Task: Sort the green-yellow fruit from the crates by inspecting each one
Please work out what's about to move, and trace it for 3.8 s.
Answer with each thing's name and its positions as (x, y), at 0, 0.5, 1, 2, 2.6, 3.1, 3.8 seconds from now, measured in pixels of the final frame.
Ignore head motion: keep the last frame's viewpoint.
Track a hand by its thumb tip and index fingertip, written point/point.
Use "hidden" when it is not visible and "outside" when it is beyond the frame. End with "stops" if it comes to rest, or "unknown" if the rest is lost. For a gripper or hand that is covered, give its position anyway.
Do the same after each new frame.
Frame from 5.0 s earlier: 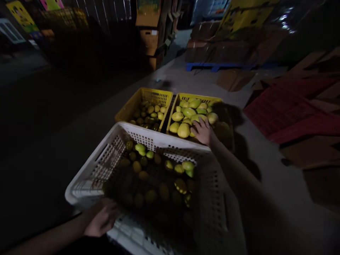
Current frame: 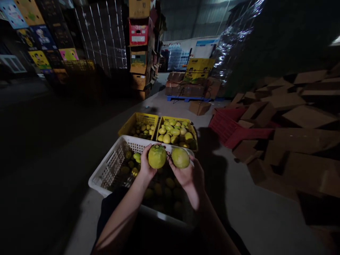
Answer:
small green lemon: (180, 157) (179, 155) (170, 158) (167, 163) (168, 163) (172, 162) (182, 166)
left hand: (152, 144)/(159, 144) (151, 145)/(157, 144) (143, 143)/(150, 143) (142, 142)/(151, 144) (144, 141)/(153, 142) (148, 146)/(155, 142) (152, 148)/(155, 142)
right hand: (185, 152)/(175, 153) (186, 151)/(177, 149) (162, 167)/(171, 149) (160, 169)/(168, 157) (161, 168)/(169, 157) (177, 155)/(171, 154) (188, 158)/(184, 155)

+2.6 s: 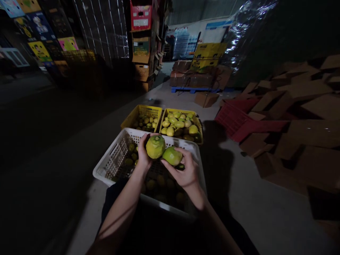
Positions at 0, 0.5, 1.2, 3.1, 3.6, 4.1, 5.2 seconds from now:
large green-yellow lemon: (155, 147) (156, 143) (160, 147) (177, 154) stops
small green lemon: (172, 156) (176, 155) (187, 159) (160, 147) (156, 152) (159, 147) (155, 147)
left hand: (147, 133)/(156, 135) (150, 139)/(158, 135) (155, 141)/(158, 134) (155, 139)/(160, 137) (150, 139)/(159, 141) (154, 141)/(158, 136) (150, 140)/(156, 137)
right hand: (164, 161)/(172, 149) (181, 147)/(175, 147) (194, 150)/(189, 148) (166, 158)/(182, 142) (163, 158)/(174, 144) (169, 150)/(174, 143) (181, 147)/(175, 147)

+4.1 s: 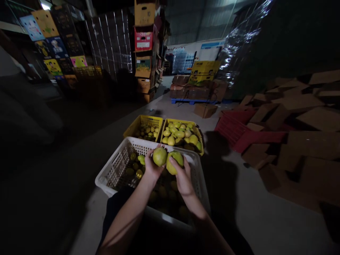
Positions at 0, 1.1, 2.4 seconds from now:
large green-yellow lemon: (175, 162) (176, 164) (179, 171)
small green lemon: (160, 156) (156, 156) (154, 162)
left hand: (156, 150)/(159, 145) (152, 149)/(157, 146) (153, 151)/(156, 152)
right hand: (170, 159)/(174, 152) (181, 156)/(176, 156) (186, 160)/(180, 159)

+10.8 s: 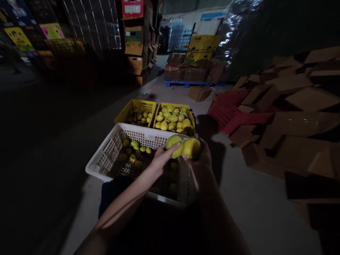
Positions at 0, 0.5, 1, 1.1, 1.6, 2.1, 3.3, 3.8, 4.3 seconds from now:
large yellow lemon: hidden (172, 141) (178, 140) (185, 140) (178, 142) (177, 143) (180, 146) (179, 148) (179, 149)
oval green lemon: (174, 146) (155, 137) (149, 132) (151, 132) (159, 137) (157, 137) (145, 140) (146, 141) (149, 142)
left hand: (178, 143)/(178, 143) (154, 129)/(160, 132) (152, 127)/(152, 126) (154, 129)/(152, 126) (165, 137)/(160, 129) (148, 126)/(156, 128) (140, 134)/(143, 132) (142, 138)/(146, 133) (143, 135)/(149, 131)

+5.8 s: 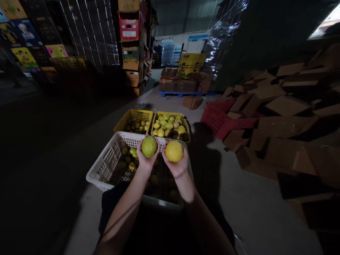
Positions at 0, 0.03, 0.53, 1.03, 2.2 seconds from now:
large yellow lemon: (174, 151) (174, 151) (177, 152) (178, 168) (174, 150)
oval green lemon: (149, 147) (149, 147) (151, 150) (144, 166) (151, 146)
left hand: (144, 139)/(147, 135) (144, 139)/(147, 135) (145, 139)/(150, 138) (135, 146)/(148, 156) (145, 138)/(149, 135)
right hand: (179, 144)/(174, 142) (179, 144)/(174, 141) (183, 141)/(174, 139) (185, 154)/(174, 158) (179, 141)/(173, 139)

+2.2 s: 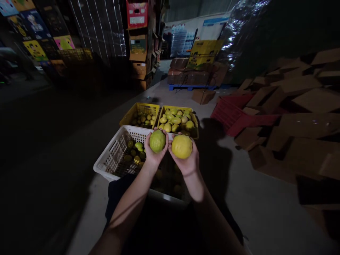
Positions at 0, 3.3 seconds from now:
left hand: (151, 133)/(156, 130) (135, 174)/(134, 175)
right hand: (187, 137)/(181, 135) (198, 181)/(192, 167)

